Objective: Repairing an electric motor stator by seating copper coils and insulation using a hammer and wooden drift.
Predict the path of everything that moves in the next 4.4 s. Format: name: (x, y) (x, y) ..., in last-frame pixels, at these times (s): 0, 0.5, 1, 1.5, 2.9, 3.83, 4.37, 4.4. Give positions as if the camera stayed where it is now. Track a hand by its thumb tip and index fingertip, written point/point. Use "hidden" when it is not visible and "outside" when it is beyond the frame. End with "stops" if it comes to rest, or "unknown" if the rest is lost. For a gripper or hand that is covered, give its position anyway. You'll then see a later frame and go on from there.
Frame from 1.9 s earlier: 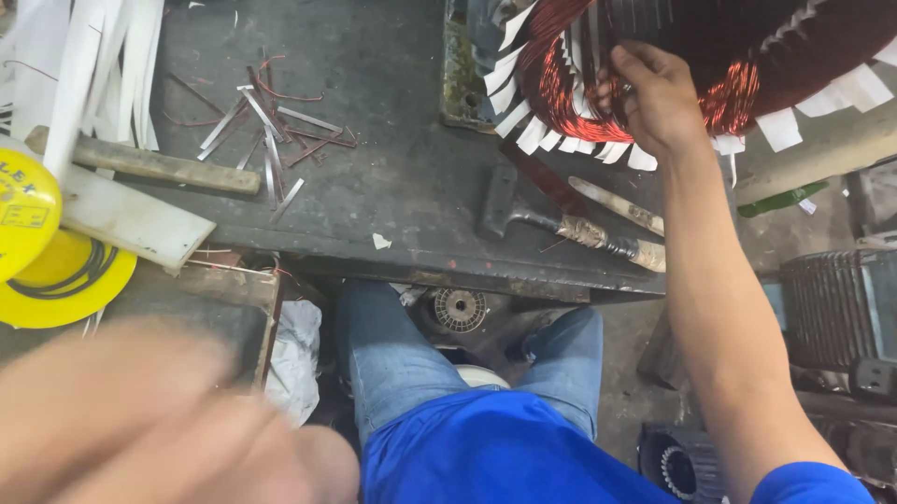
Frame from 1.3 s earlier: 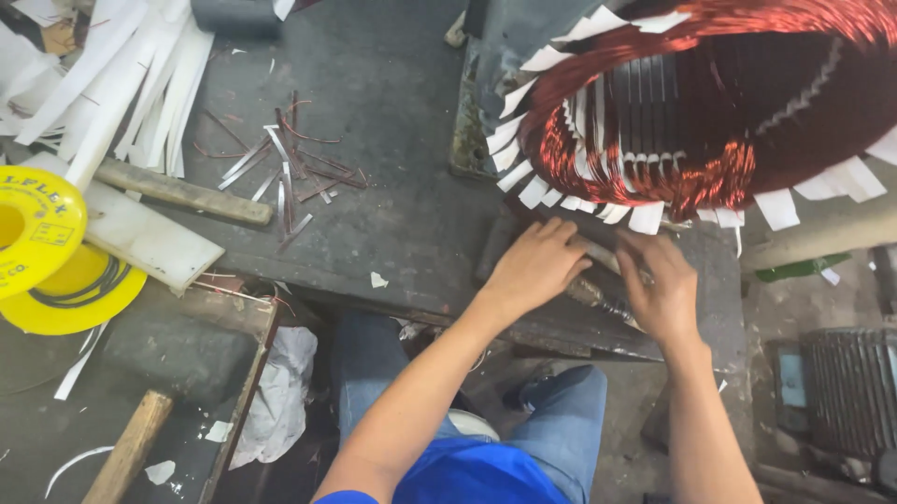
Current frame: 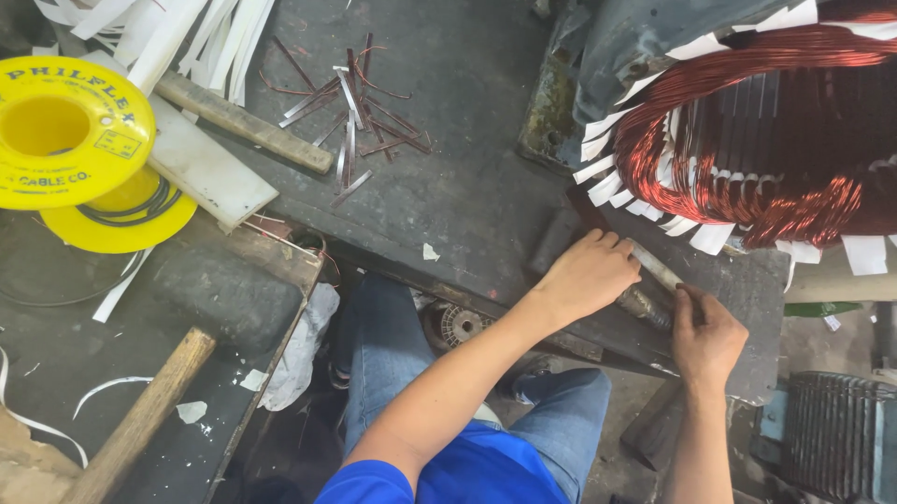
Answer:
flat tapered wooden stick: (660, 272) (662, 272) (661, 271) (662, 272) (706, 283) (319, 68) stops
left hand: (636, 276)/(622, 269) (636, 277)/(623, 270) (637, 275)/(623, 270) (637, 275)/(623, 270) (631, 274)/(619, 265) (584, 223)/(565, 231) (646, 276)/(623, 274) (646, 276)/(624, 272)
right hand: (685, 294)/(681, 288) (686, 294)/(684, 287) (687, 294)/(683, 287) (688, 294)/(685, 287) (708, 318)/(728, 311) (685, 292)/(681, 281) (695, 286)/(687, 286) (695, 285)/(687, 286)

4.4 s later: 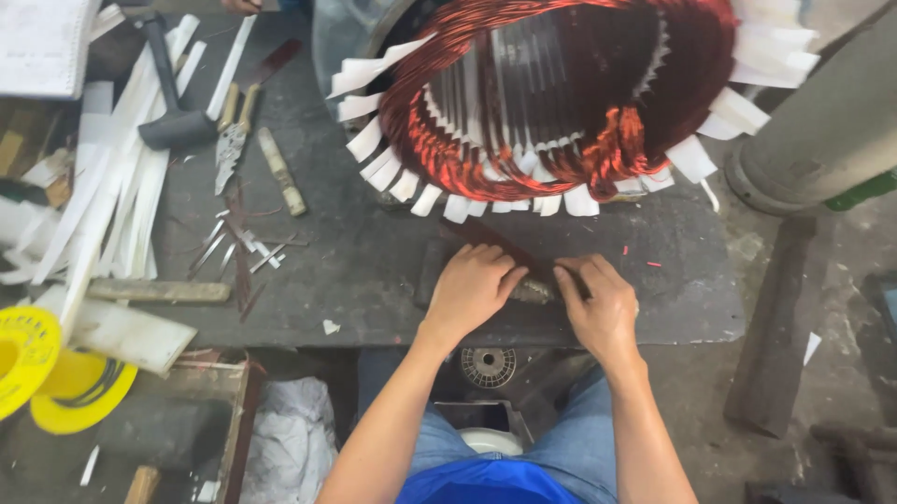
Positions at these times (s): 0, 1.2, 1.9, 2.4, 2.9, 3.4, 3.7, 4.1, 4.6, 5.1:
black hammer with taped handle: (521, 288) (521, 288) (521, 288) (517, 282) (483, 353) (399, 295) (389, 235) (405, 217) (416, 236) (388, 282)
long thick wooden drift: (158, 291) (158, 291) (142, 294) (169, 267) (379, 135) (397, 132) (387, 131) stops
left hand: (524, 272)/(511, 275) (528, 272)/(517, 276) (209, 286)/(183, 287) (210, 314)/(153, 303) (388, 156)/(377, 151) (393, 119)/(383, 126) (391, 121)/(377, 125) (393, 122)/(379, 128) (394, 119)/(376, 130) (396, 117)/(369, 146)
right hand: (558, 265)/(559, 266) (559, 264)/(557, 260) (549, 272)/(548, 273) (525, 305)/(541, 275) (491, 380)/(488, 376) (429, 324)/(399, 290) (413, 265)/(391, 232) (437, 259)/(409, 231) (440, 269)/(424, 226) (426, 302)/(391, 273)

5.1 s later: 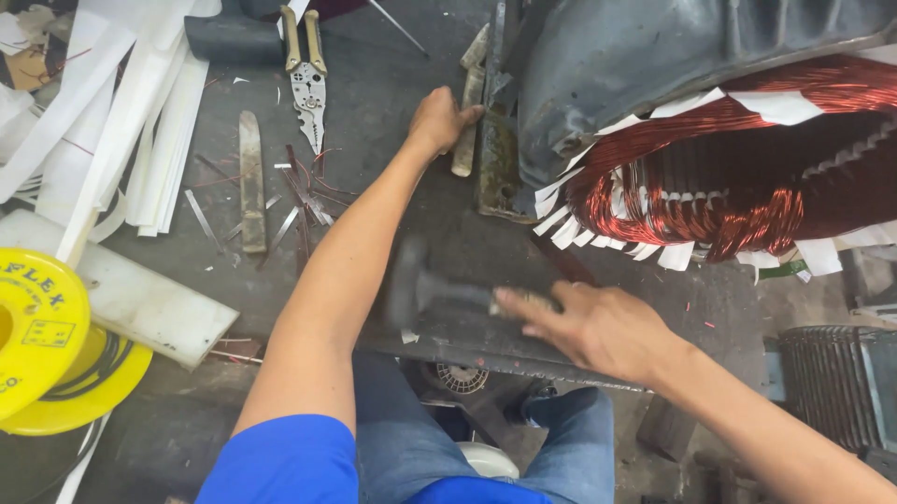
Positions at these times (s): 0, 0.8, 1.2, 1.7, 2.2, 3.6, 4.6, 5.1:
black hammer with taped handle: (498, 301) (510, 301) (506, 287) (505, 318) (506, 306) (473, 332) (581, 327) (579, 322)
long thick wooden drift: (468, 122) (468, 121) (470, 121) (469, 120) (463, 117) (465, 115) (307, 136) (179, 205)
left hand: (485, 107)/(450, 130) (483, 104)/(452, 132) (484, 107)/(454, 132) (481, 106)/(444, 120) (473, 100)/(439, 108) (473, 107)/(464, 124) (322, 140)/(286, 120) (188, 193)/(142, 184)
right hand: (534, 330)/(505, 292) (541, 320)/(510, 291) (531, 316)/(509, 279) (535, 338)/(506, 309) (531, 316)/(506, 288) (484, 362)/(489, 310) (645, 371)/(656, 332) (664, 361)/(670, 338)

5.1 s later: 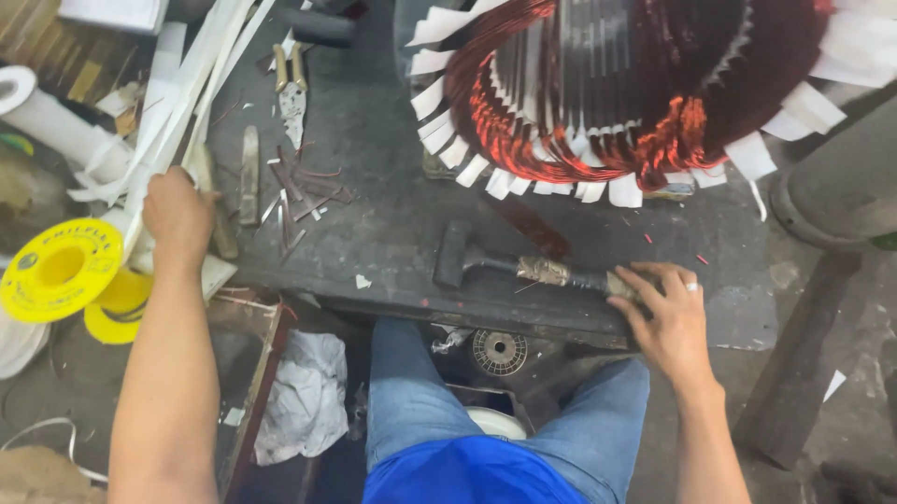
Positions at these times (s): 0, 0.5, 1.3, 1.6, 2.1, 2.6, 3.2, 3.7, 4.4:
left hand: (217, 191)/(188, 188) (219, 161)/(211, 170) (229, 172)/(224, 174) (221, 177)/(216, 182) (229, 179)/(223, 183) (239, 178)/(235, 181) stops
right hand: (616, 297)/(620, 273) (693, 271)/(700, 271) (686, 263)/(688, 267) stops

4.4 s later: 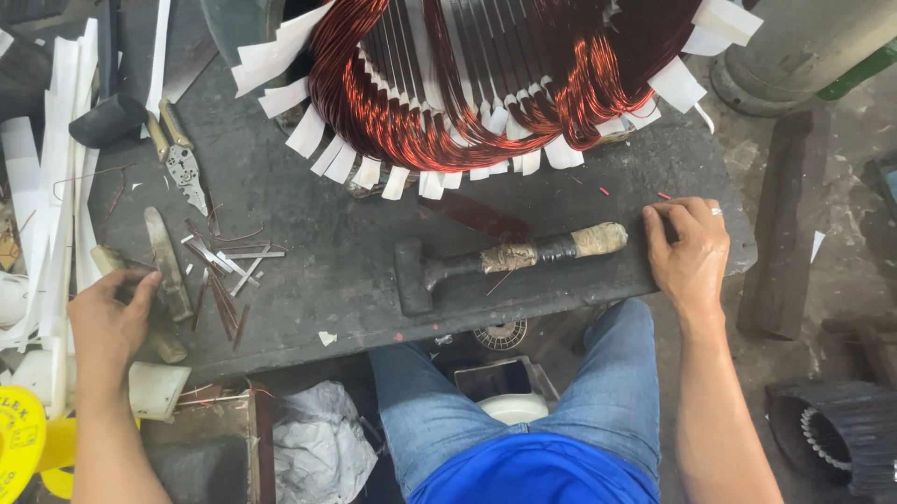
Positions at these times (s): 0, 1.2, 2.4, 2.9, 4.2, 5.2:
left hand: (156, 275)/(151, 278) (162, 274)/(157, 279) (169, 266)/(161, 271) (460, 181)/(465, 147) (452, 173)/(458, 133) (459, 185)/(467, 145)
right hand: (654, 209)/(651, 217) (654, 209)/(652, 218) (653, 209)/(648, 210) (472, 206)/(462, 178) (476, 182)/(461, 132) (485, 189)/(463, 148)

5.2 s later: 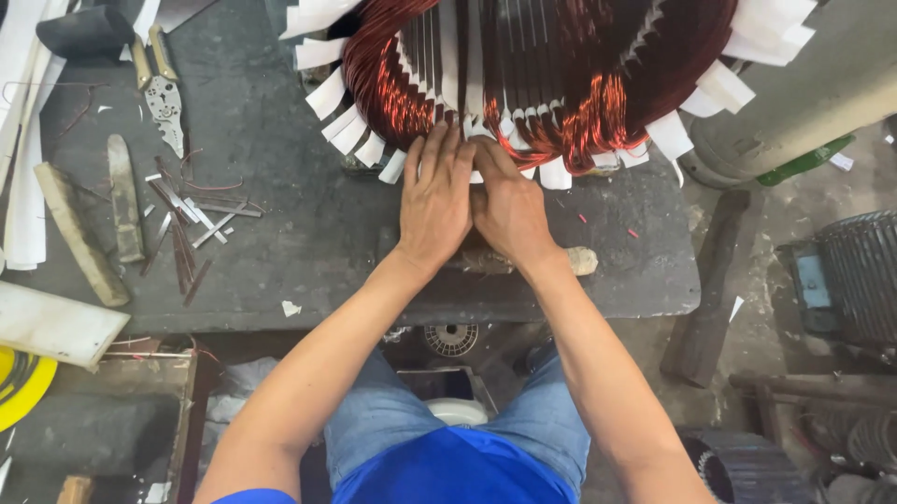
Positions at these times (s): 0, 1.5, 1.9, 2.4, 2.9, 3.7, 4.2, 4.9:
left hand: (455, 181)/(474, 144) (475, 183)/(474, 163) (465, 179)/(477, 145) (465, 179)/(479, 151) (480, 158)/(479, 152) stops
right hand: (478, 190)/(466, 146) (486, 183)/(469, 149) (477, 190)/(466, 154) (480, 188)/(476, 158) (481, 194)/(477, 168) stops

